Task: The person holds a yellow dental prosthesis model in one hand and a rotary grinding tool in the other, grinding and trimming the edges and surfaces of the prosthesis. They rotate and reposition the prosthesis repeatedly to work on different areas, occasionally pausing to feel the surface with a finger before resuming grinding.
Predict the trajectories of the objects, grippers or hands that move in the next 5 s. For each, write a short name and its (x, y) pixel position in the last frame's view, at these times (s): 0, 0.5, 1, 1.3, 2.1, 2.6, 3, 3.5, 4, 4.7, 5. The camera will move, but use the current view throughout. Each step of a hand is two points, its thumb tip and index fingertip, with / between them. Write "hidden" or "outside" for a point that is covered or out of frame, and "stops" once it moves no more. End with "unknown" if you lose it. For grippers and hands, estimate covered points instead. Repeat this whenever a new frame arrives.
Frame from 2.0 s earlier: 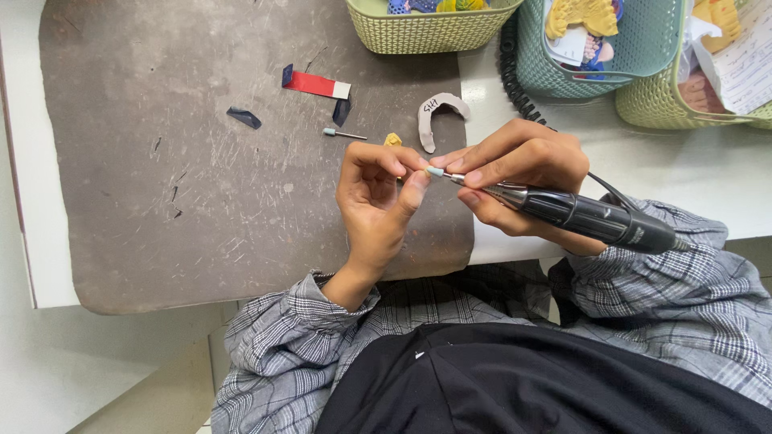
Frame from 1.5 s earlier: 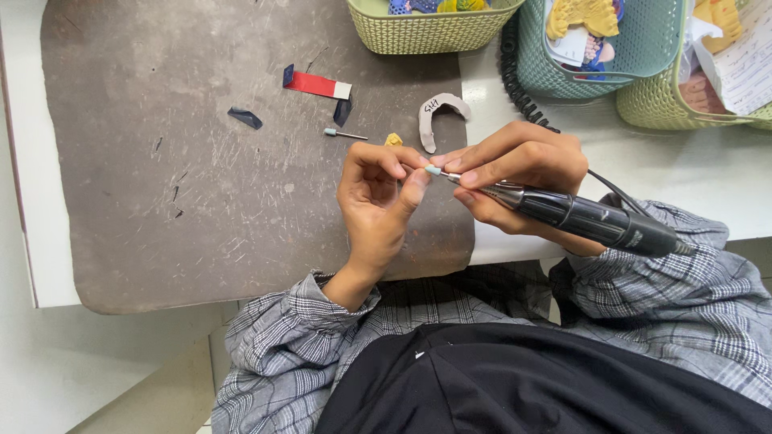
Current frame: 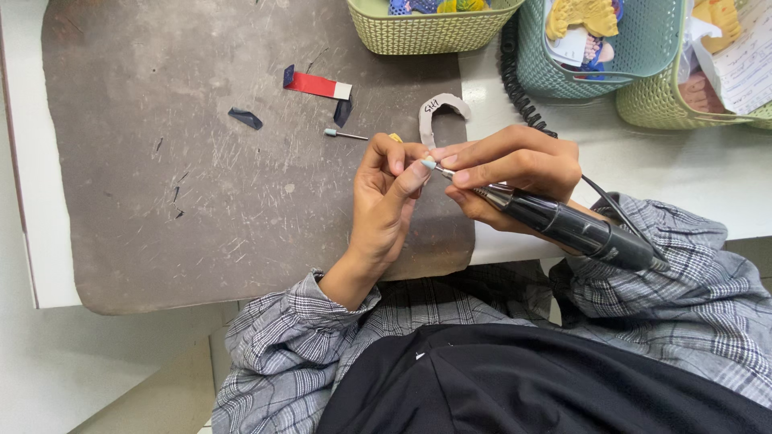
black rotary grinding handpiece: (558, 222) (562, 213) (560, 211) (558, 215) (564, 202) (562, 203) (563, 190) (556, 181) (556, 169) (548, 165) (537, 181)
yellow dental arch model: (396, 140) (396, 140) (396, 140) (396, 140) (396, 140) (396, 140) (396, 140) (396, 140) (409, 163) (415, 158) (415, 157)
small white tooth crown: hidden hidden hidden hidden hidden (432, 160) (434, 165) (438, 156) (437, 141) (430, 154) (427, 153)
left hand: (420, 168)/(397, 168) (422, 166)/(397, 168) (421, 163)/(400, 167) (419, 163)/(397, 167) (420, 164)/(399, 168) (421, 162)/(397, 166) (424, 172)/(398, 182) (417, 164)/(399, 136) (406, 186)/(401, 158) (435, 176)/(409, 140) (433, 175)/(410, 142)
right hand: (449, 194)/(463, 175) (454, 185)/(472, 166) (452, 185)/(465, 166) (448, 184)/(466, 167) (459, 182)/(471, 165) (454, 176)/(468, 162) (458, 172)/(467, 155) (449, 158)/(479, 146) (450, 135)/(471, 134) (441, 148)/(464, 143) (439, 155)/(457, 150)

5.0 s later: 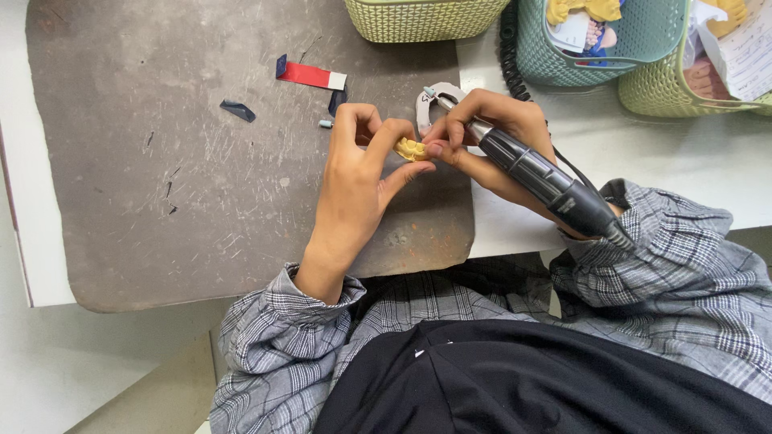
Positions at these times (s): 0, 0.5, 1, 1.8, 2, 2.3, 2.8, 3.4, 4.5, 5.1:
black rotary grinding handpiece: (536, 172) (540, 180) (532, 195) (537, 202) (543, 198) (539, 205) (546, 199) (522, 218) (547, 189) (547, 193)
yellow dental arch model: (411, 149) (417, 149) (419, 150) (424, 155) (425, 153) (423, 151) (428, 159) (424, 139) (428, 145) (429, 148)
small white tooth crown: (425, 145) (419, 143) (420, 145) (427, 153) (429, 156) (432, 158) (439, 162) (417, 158) hidden (415, 153)
left hand: (431, 168)/(407, 134) (432, 168)/(401, 132) (434, 170)/(405, 134) (439, 177)/(414, 133) (432, 175)/(418, 138) (426, 172)/(417, 147) (433, 180)/(412, 129) (429, 165)/(432, 119) (414, 166)/(404, 140) (413, 162)/(402, 136)
right hand: (436, 147)/(455, 142) (442, 165)/(469, 148) (438, 168)/(460, 155) (442, 173)/(472, 158) (444, 171)/(478, 154) (438, 171)/(478, 161) (449, 178)/(486, 158) (436, 197)/(468, 179) (451, 167)/(493, 141) (449, 173)/(490, 146)

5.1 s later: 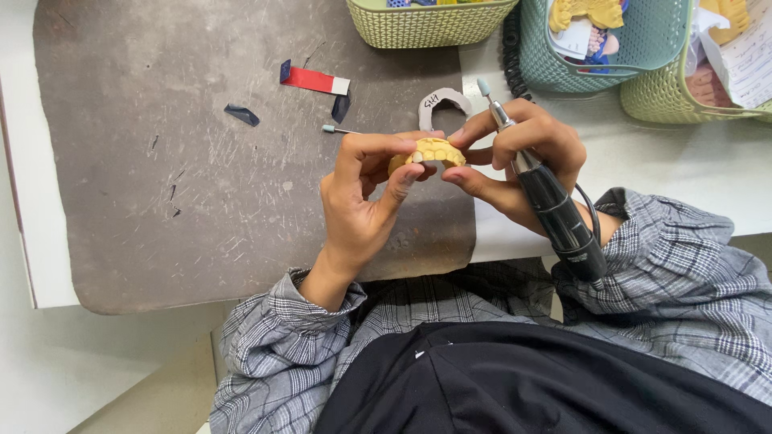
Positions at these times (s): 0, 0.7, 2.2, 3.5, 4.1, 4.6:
black rotary grinding handpiece: (549, 198) (547, 200) (554, 198) (542, 216) (577, 193) (579, 186)
yellow dental arch model: (432, 152) (425, 156) (439, 163) (403, 168) (412, 163) (411, 161)
small white tooth crown: (417, 157) (421, 168) (438, 178) (416, 167) (429, 160) (429, 158)
left hand: (416, 166)/(405, 139) (422, 177)/(406, 150) (430, 180)/(422, 144) (427, 187)/(406, 158) (438, 174)/(414, 150) (437, 172)/(416, 148)
right hand: (451, 177)/(492, 150) (453, 167)/(491, 152) (464, 158)/(503, 152) (448, 195)/(483, 175) (470, 173)/(483, 151) (470, 161)/(486, 145)

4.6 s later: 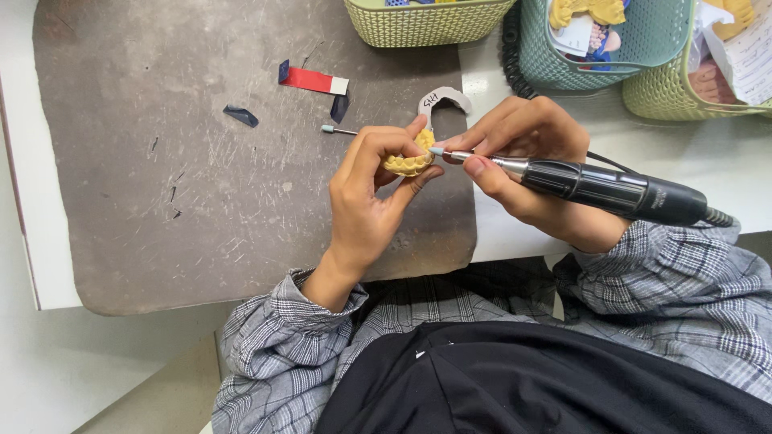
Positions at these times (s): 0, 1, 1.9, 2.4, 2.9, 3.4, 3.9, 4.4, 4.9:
black rotary grinding handpiece: (581, 183) (577, 225) (582, 213) (576, 216) (577, 225) (569, 222) (576, 211) (581, 226) (582, 221)
yellow dental arch model: (411, 159) (425, 160) (423, 175) (421, 175) (418, 182) (418, 164) (420, 160) stops
small white tooth crown: (429, 157) hidden hidden hidden (419, 207) (423, 184) (429, 177) stops
left hand: (438, 170)/(417, 147) (439, 182)/(420, 179) (440, 191)/(426, 196) (438, 192)/(419, 196) (433, 193)/(393, 198) (427, 181)/(398, 169) (436, 179)/(397, 158) (425, 181)/(422, 160) (421, 178)/(422, 157)
right hand: (471, 159)/(487, 143) (487, 214)/(504, 187) (516, 179)/(507, 154) (505, 187)/(497, 165) (499, 205)/(495, 190) (477, 209)/(476, 195) (474, 192)/(492, 173) (479, 207)/(502, 185) (474, 204)/(495, 182)

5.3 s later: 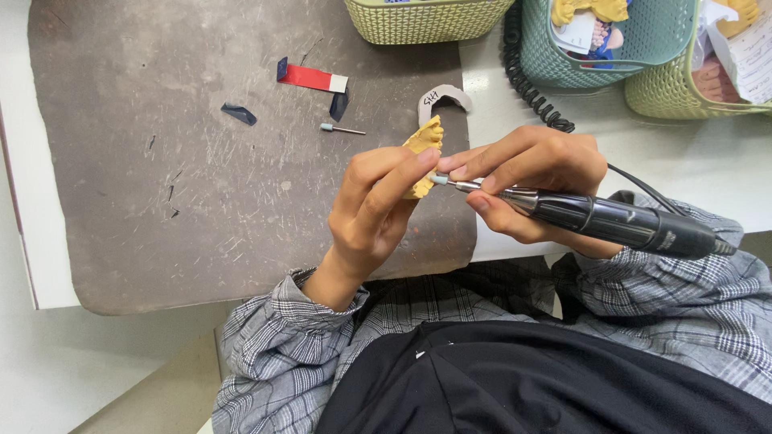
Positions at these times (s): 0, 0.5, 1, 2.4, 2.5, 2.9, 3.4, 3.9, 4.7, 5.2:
black rotary grinding handpiece: (583, 213) (582, 211) (578, 215) (579, 215) (580, 214) (576, 218) (573, 211) (586, 195) (593, 190) (589, 187)
yellow dental arch model: (422, 154) (424, 155) (421, 155) (420, 156) (420, 156) (418, 155) (416, 151) (416, 152) (410, 158) (414, 171)
left hand: (422, 179)/(425, 153) (423, 177)/(420, 150) (429, 178)/(415, 153) (431, 177)/(414, 153) (429, 177)/(415, 153) (428, 177)/(411, 153) (425, 174)/(405, 149) (432, 173)/(402, 144) (432, 184)/(393, 142) (430, 188)/(422, 166)
right hand: (473, 198)/(492, 182) (470, 197)/(491, 181) (472, 197)/(492, 181) (472, 193)/(493, 176) (473, 193)/(494, 177) (470, 197)/(489, 174) (469, 190)/(487, 177) (482, 179)/(501, 162) (488, 181)/(504, 158) (491, 178)/(505, 157)

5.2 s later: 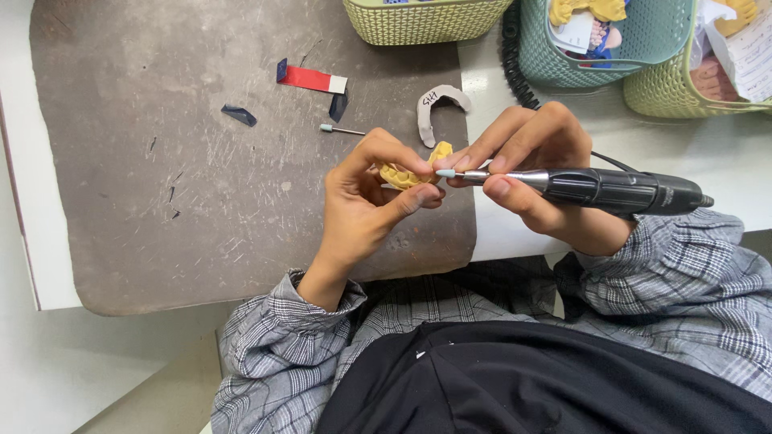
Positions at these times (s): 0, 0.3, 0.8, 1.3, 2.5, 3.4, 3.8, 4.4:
black rotary grinding handpiece: (589, 187) (594, 187) (564, 184) (577, 178) (566, 195) (560, 208) (561, 210) (569, 170)
yellow dental arch model: (414, 172) (422, 167) (417, 159) (445, 155) (426, 175) (430, 182) (426, 183) (429, 162)
left hand: (430, 189)/(422, 167) (437, 190)/(419, 171) (443, 186)/(414, 176) (448, 189)/(434, 172) (430, 176)/(414, 155) (432, 182)/(425, 165) (434, 187)/(412, 162) (431, 178)/(427, 138)
right hand: (491, 178)/(505, 157) (516, 172)/(518, 148) (459, 177)/(478, 149) (469, 172)/(503, 126) (453, 187)/(479, 158) (451, 199)/(474, 177) (451, 201)/(473, 178) (460, 163)/(484, 133)

